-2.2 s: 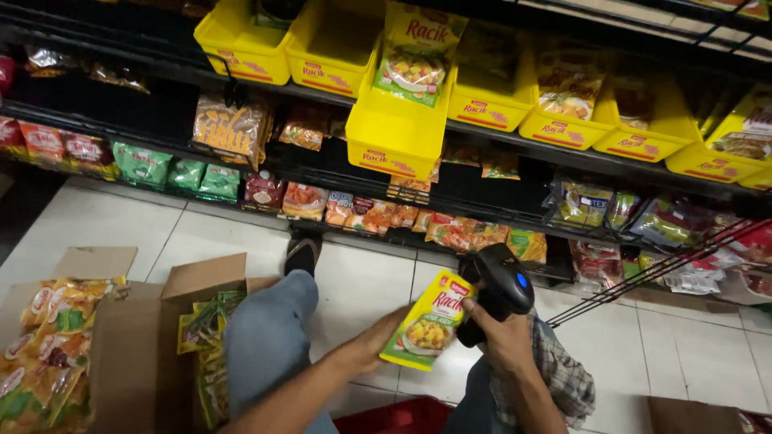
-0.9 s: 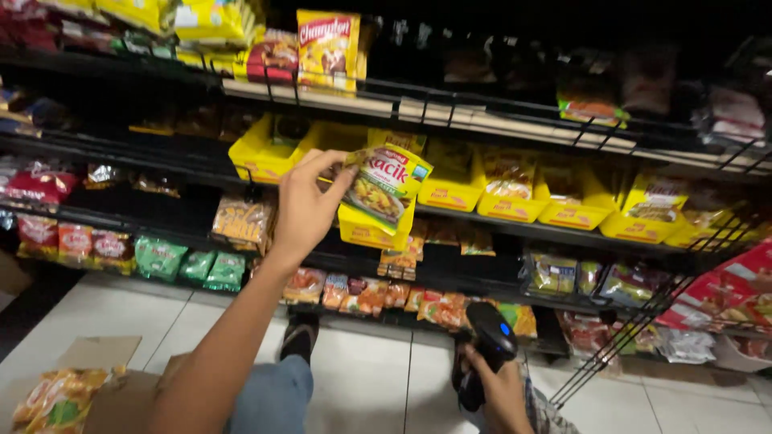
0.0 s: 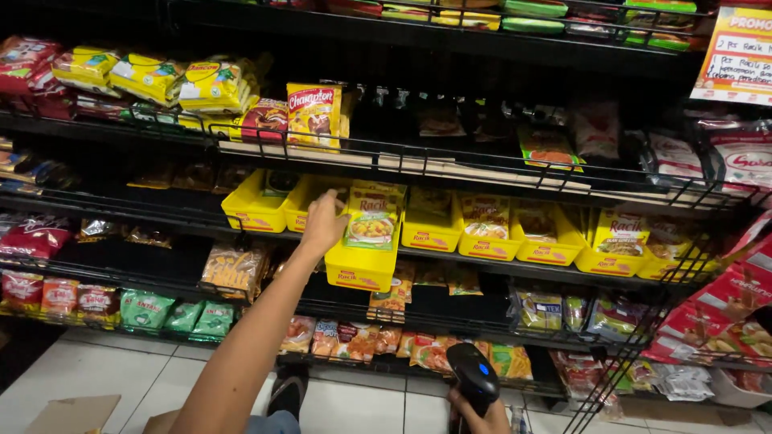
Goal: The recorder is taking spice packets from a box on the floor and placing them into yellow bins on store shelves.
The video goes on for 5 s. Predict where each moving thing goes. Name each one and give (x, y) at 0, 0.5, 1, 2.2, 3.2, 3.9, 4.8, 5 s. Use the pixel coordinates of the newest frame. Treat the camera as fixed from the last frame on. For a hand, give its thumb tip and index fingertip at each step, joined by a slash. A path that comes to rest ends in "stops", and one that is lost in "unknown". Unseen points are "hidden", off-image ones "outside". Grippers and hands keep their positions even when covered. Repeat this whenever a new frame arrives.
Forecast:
black handheld barcode scanner: (473, 375) (471, 376) (469, 377) (471, 381) (503, 381) (493, 375) (477, 386) (452, 382)
yellow-green Racik spice packet: hidden hidden hidden hidden hidden hidden outside (209, 379)
left hand: (346, 215)/(340, 199) (359, 249)/(377, 250) (363, 234)/(371, 236) (374, 231)/(375, 223) outside outside outside (171, 419)/(174, 404)
right hand: (452, 395)/(456, 386) (452, 394)/(461, 380) (450, 398)/(454, 387) (454, 408)/(457, 389) (489, 399)/(493, 406) (482, 373)/(485, 385) (455, 409)/(460, 401) (434, 409)/(437, 400)

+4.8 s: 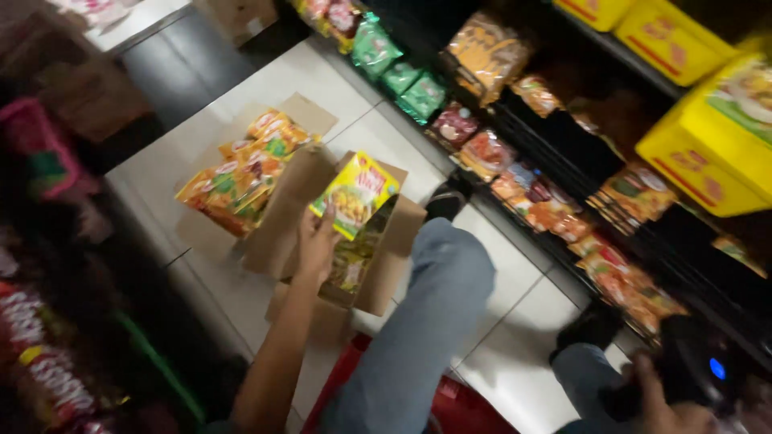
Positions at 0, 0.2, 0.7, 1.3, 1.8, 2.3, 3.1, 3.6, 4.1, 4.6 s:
black handheld barcode scanner: (696, 365) (691, 354) (688, 353) (687, 347) (645, 336) (609, 335) (697, 357) (716, 361) (710, 359) (709, 357)
yellow-green Racik spice packet: (355, 195) (434, 168) (586, 305) (613, 315) (566, 226) (572, 231) (618, 338) (607, 341) outside outside
left hand: (333, 210)/(332, 204) (393, 184)/(397, 171) (563, 294)/(581, 294) (576, 286)/(608, 306) (552, 238)/(562, 241) (554, 240)/(565, 243) (603, 320)/(630, 362) (604, 330)/(588, 320) outside outside
right hand: (643, 360)/(651, 356) (641, 357)/(647, 350) (642, 352)/(658, 335) (633, 343)/(643, 335) (612, 345)/(608, 335) (584, 350)/(579, 347) (637, 350)/(649, 344) (663, 353)/(671, 344) (664, 353)/(667, 343) (655, 346)/(657, 343)

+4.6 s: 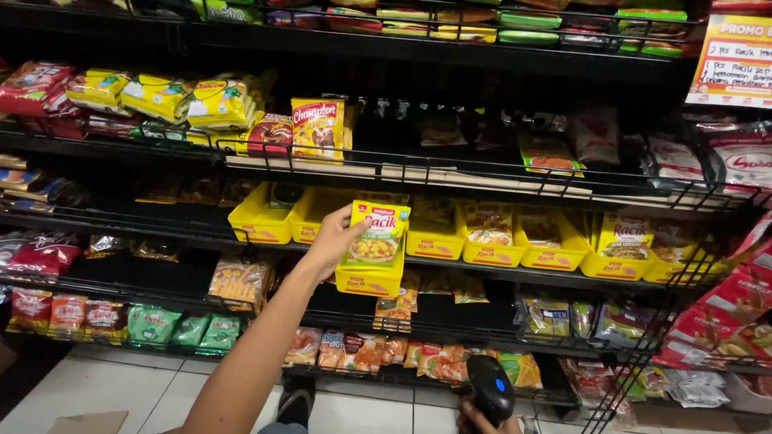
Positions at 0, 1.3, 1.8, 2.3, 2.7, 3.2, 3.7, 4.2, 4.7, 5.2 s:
black handheld barcode scanner: (490, 386) (481, 386) (478, 388) (481, 388) (480, 402) (484, 396) (491, 387) (471, 384) (453, 388) (450, 391)
left hand: (370, 219)/(374, 211) (402, 258)/(387, 254) (399, 258)/(402, 249) (391, 245)/(392, 241) (249, 351)/(258, 341) outside outside outside outside outside
right hand: (465, 405)/(466, 401) (458, 410)/(462, 404) (456, 413)/(461, 404) (459, 413)/(461, 406) (464, 427)/(466, 414) (463, 420)/(467, 408) (478, 423)/(479, 415) (461, 419)/(461, 418) (438, 418)/(441, 409) (436, 414)/(436, 409)

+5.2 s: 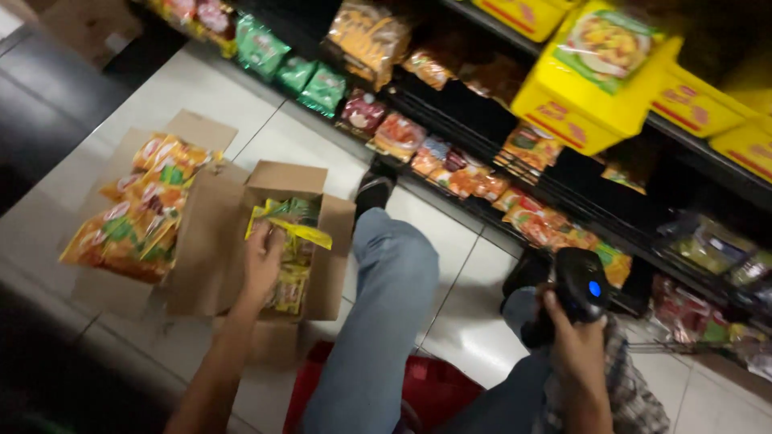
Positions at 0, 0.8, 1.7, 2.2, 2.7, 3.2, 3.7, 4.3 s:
black handheld barcode scanner: (579, 286) (626, 298) (590, 299) (568, 300) (622, 305) (635, 299) (635, 293) (629, 295)
yellow-green Racik spice packet: (292, 230) (531, 261) (518, 210) (504, 201) (520, 301) (548, 280) (677, 6) (618, 26)
left hand: (284, 233)/(291, 224) (564, 246)/(572, 263) (526, 222)/(535, 216) (512, 203)/(521, 202) (554, 285)/(564, 304) (555, 265)/(548, 253) outside (631, 8)/outside
right hand: (549, 298)/(549, 291) (584, 298)/(594, 286) (556, 302)/(555, 290) (537, 305)/(538, 301) (578, 299)/(587, 288) (597, 293)/(607, 287) (596, 293)/(596, 292) (590, 295)/(589, 298)

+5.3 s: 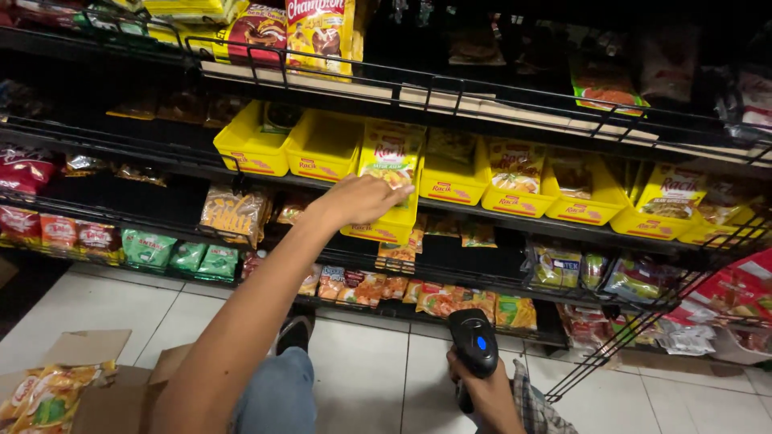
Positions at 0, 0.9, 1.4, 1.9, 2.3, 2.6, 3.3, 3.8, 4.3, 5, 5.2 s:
black handheld barcode scanner: (474, 341) (482, 358) (497, 346) (515, 316) (486, 335) (462, 351) (442, 367) (469, 358) (486, 357) (431, 385) (445, 378)
yellow-green Racik spice packet: (388, 163) (379, 180) stops
yellow-green Racik spice packet: hidden hidden hidden hidden outside outside (353, 362) (383, 357) (400, 325) (365, 305) (367, 313)
left hand: (409, 189)/(386, 209) (175, 377)/(181, 370) outside outside outside outside (367, 312)/(360, 342) (383, 319)/(415, 318) (397, 345)/(402, 328) (365, 326)/(370, 319) (362, 323)/(367, 312)
right hand: (451, 360)/(452, 361) (457, 377)/(464, 366) (474, 371)/(479, 372) (494, 321)/(496, 326) unknown

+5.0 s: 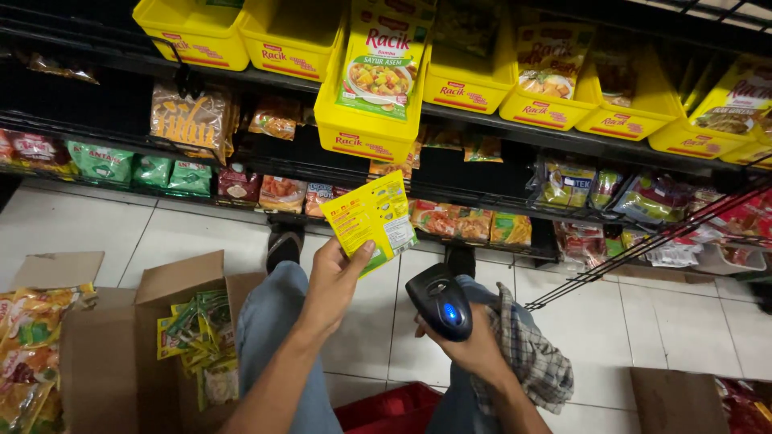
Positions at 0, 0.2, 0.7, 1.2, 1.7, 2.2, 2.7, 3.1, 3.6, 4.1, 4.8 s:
black handheld barcode scanner: (440, 303) (455, 295) (496, 276) (506, 274) (502, 274) (493, 267) (494, 266) (496, 267) (494, 269) (497, 268) (519, 287)
yellow-green Racik spice packet: (370, 223) (372, 232) (438, 320) (424, 281) (391, 57) (377, 44) (370, 47) (383, 74) (379, 66) (382, 78) (382, 78)
left hand: (370, 246)/(375, 237) (368, 243)/(371, 229) (436, 302)/(455, 303) (415, 278)/(420, 268) (378, 23)/(368, 11) (366, 9)/outside (357, 24)/outside (381, 55)/(368, 39) (406, 110)/(371, 115) (369, 106)/(365, 101) (188, 382)/(179, 379)
right hand: (421, 323)/(423, 316) (426, 316)/(431, 307) (463, 294)/(469, 277) (475, 283)/(482, 271) (472, 286)/(475, 280) (467, 282)/(470, 273) (465, 281)/(467, 272) (468, 282)/(472, 271) (466, 285)/(469, 275) (469, 284)/(470, 277) (487, 300)/(490, 286)

